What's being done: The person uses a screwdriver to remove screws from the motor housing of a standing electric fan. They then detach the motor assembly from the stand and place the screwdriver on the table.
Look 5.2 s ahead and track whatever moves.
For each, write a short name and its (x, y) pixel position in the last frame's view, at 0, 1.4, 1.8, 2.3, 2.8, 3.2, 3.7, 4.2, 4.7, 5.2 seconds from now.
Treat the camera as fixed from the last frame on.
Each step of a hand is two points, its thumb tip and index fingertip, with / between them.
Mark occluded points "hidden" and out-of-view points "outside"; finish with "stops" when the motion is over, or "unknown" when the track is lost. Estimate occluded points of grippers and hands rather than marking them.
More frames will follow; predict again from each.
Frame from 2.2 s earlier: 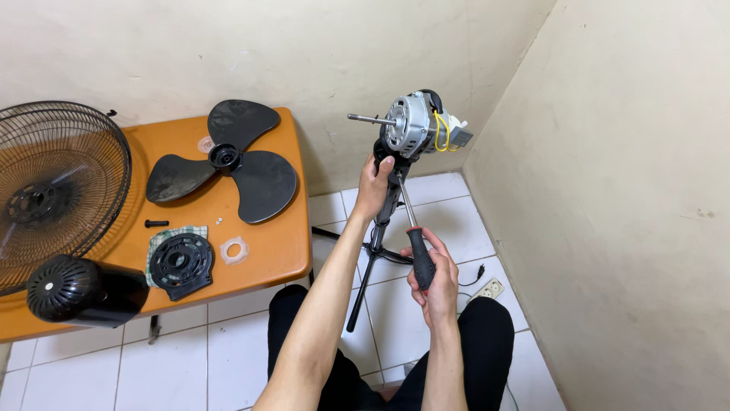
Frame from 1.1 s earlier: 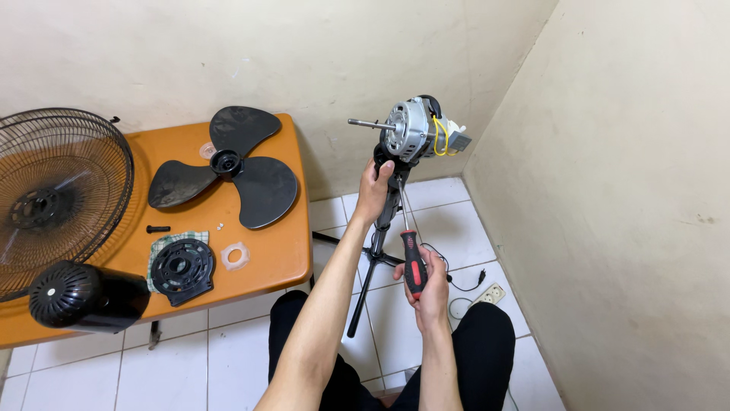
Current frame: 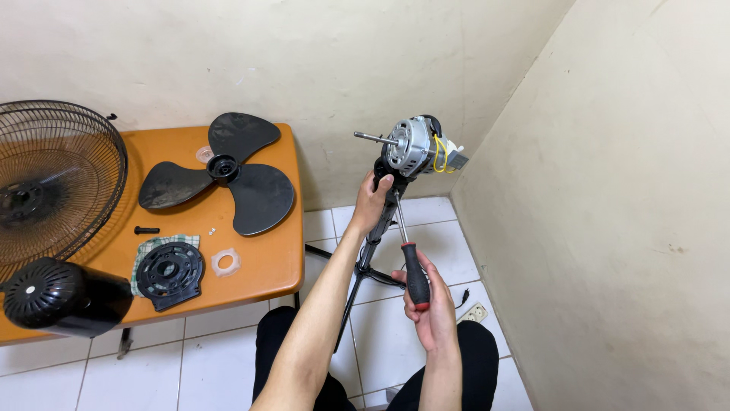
left hand: (389, 175)/(391, 171) (388, 178)/(391, 173) (386, 177)/(390, 173) (387, 179)/(391, 175) (384, 179)/(388, 174) (386, 180)/(388, 175) (385, 179)/(387, 176) (394, 197)/(390, 175) (394, 197)/(391, 178) (388, 197)/(388, 174)
right hand: (430, 266)/(413, 252) (422, 266)/(404, 261) (400, 267)/(415, 252) (420, 271)/(398, 258) (398, 274)/(409, 252) (441, 268)/(411, 259) (401, 273)/(410, 247) (423, 269)/(403, 259) (420, 269)/(406, 260) (406, 269)/(407, 254)

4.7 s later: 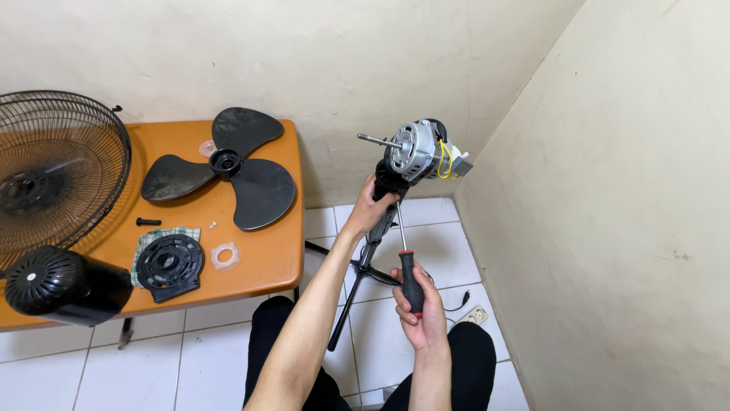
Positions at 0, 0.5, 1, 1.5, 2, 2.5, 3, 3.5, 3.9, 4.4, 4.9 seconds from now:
black and red screwdriver: (407, 263) (405, 260) (407, 262) (409, 261) (412, 262) (401, 260) (390, 263) (395, 265) (397, 266) stops
left hand: (395, 196)/(393, 177) (389, 196)/(390, 173) (391, 189)/(390, 171) (386, 175)/(390, 167) stops
right hand: (419, 269)/(405, 260) (405, 269)/(406, 254) (418, 268)/(405, 255) (402, 268)/(415, 251) (428, 273)/(408, 265) (398, 275)/(408, 259) (399, 274)/(382, 268) (408, 275)/(378, 272) (405, 272)/(390, 274) (415, 275)/(393, 284) (422, 269)/(392, 279)

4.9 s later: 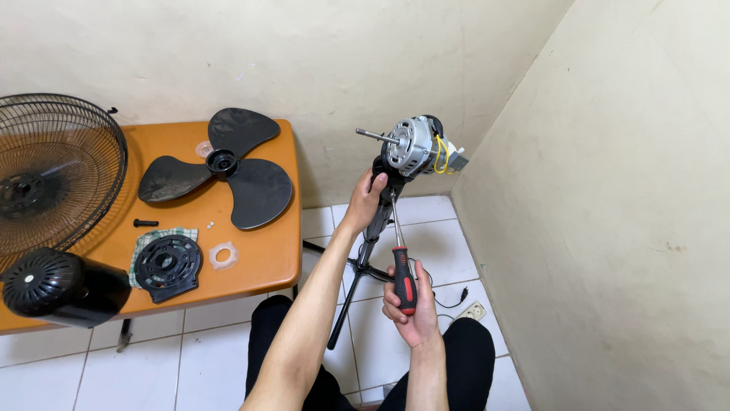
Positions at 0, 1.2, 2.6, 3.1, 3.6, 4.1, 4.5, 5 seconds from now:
right hand: (421, 264)/(391, 275) (416, 271)/(386, 275) (405, 279)/(384, 271) (405, 270)/(385, 270) (415, 279)/(392, 264) (421, 274)/(393, 273) (415, 273)/(397, 274) (396, 262)/(385, 257)

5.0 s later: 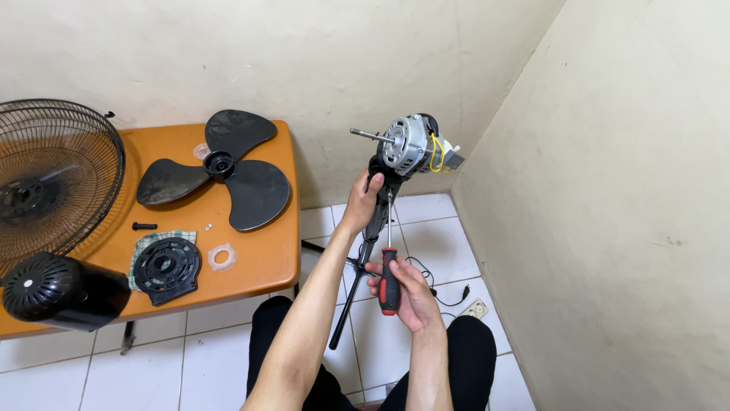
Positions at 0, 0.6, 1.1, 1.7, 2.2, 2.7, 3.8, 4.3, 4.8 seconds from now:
right hand: (395, 261)/(383, 256) (399, 241)/(387, 247) (398, 234)/(390, 245) (398, 242)/(385, 230) (400, 254)/(387, 234) (394, 253)/(391, 242) (397, 255)/(392, 252) (400, 261)/(386, 247) (394, 253)/(384, 249)

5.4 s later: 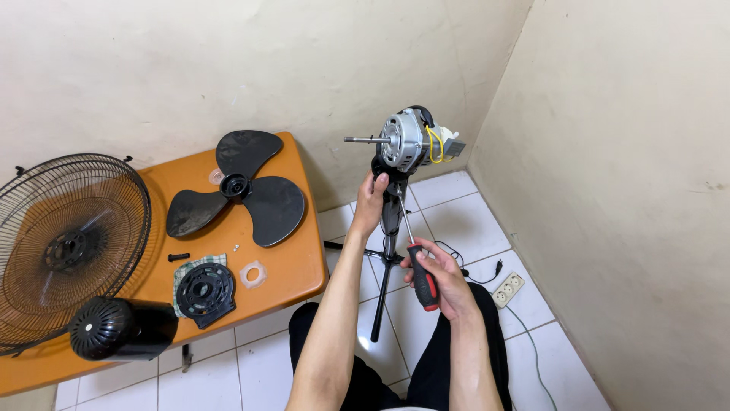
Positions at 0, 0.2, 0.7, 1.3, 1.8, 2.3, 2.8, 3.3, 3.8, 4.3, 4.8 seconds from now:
black and red screwdriver: (416, 256) (417, 257) (418, 255) (417, 259) (425, 258) (438, 253) (402, 220) (395, 222) stops
left hand: (383, 175)/(389, 170) (384, 174)/(390, 170) (382, 176)/(389, 167) (382, 175)/(388, 169) (399, 191)/(391, 170) (395, 190)/(391, 172) (382, 179)/(387, 172) stops
right hand: (419, 253)/(411, 240) (414, 249)/(403, 245) (419, 255)/(409, 244) (425, 256)/(407, 243) (425, 257)/(417, 240) (429, 240)/(431, 238) (401, 192)/(397, 194) (399, 193)/(393, 199) stops

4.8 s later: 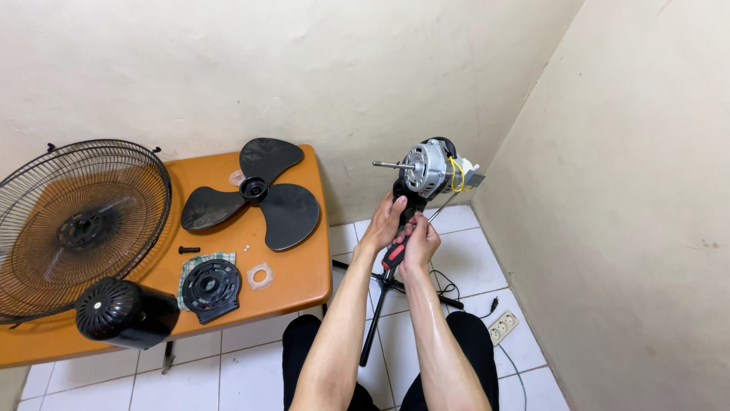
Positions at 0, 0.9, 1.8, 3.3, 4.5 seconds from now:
black and red screwdriver: (405, 243) (409, 246) (415, 243) (444, 254) (444, 246)
right hand: (419, 213)/(410, 222) (422, 216)/(412, 225) (422, 213)/(409, 217) (451, 227)/(437, 228) (448, 221)/(439, 219)

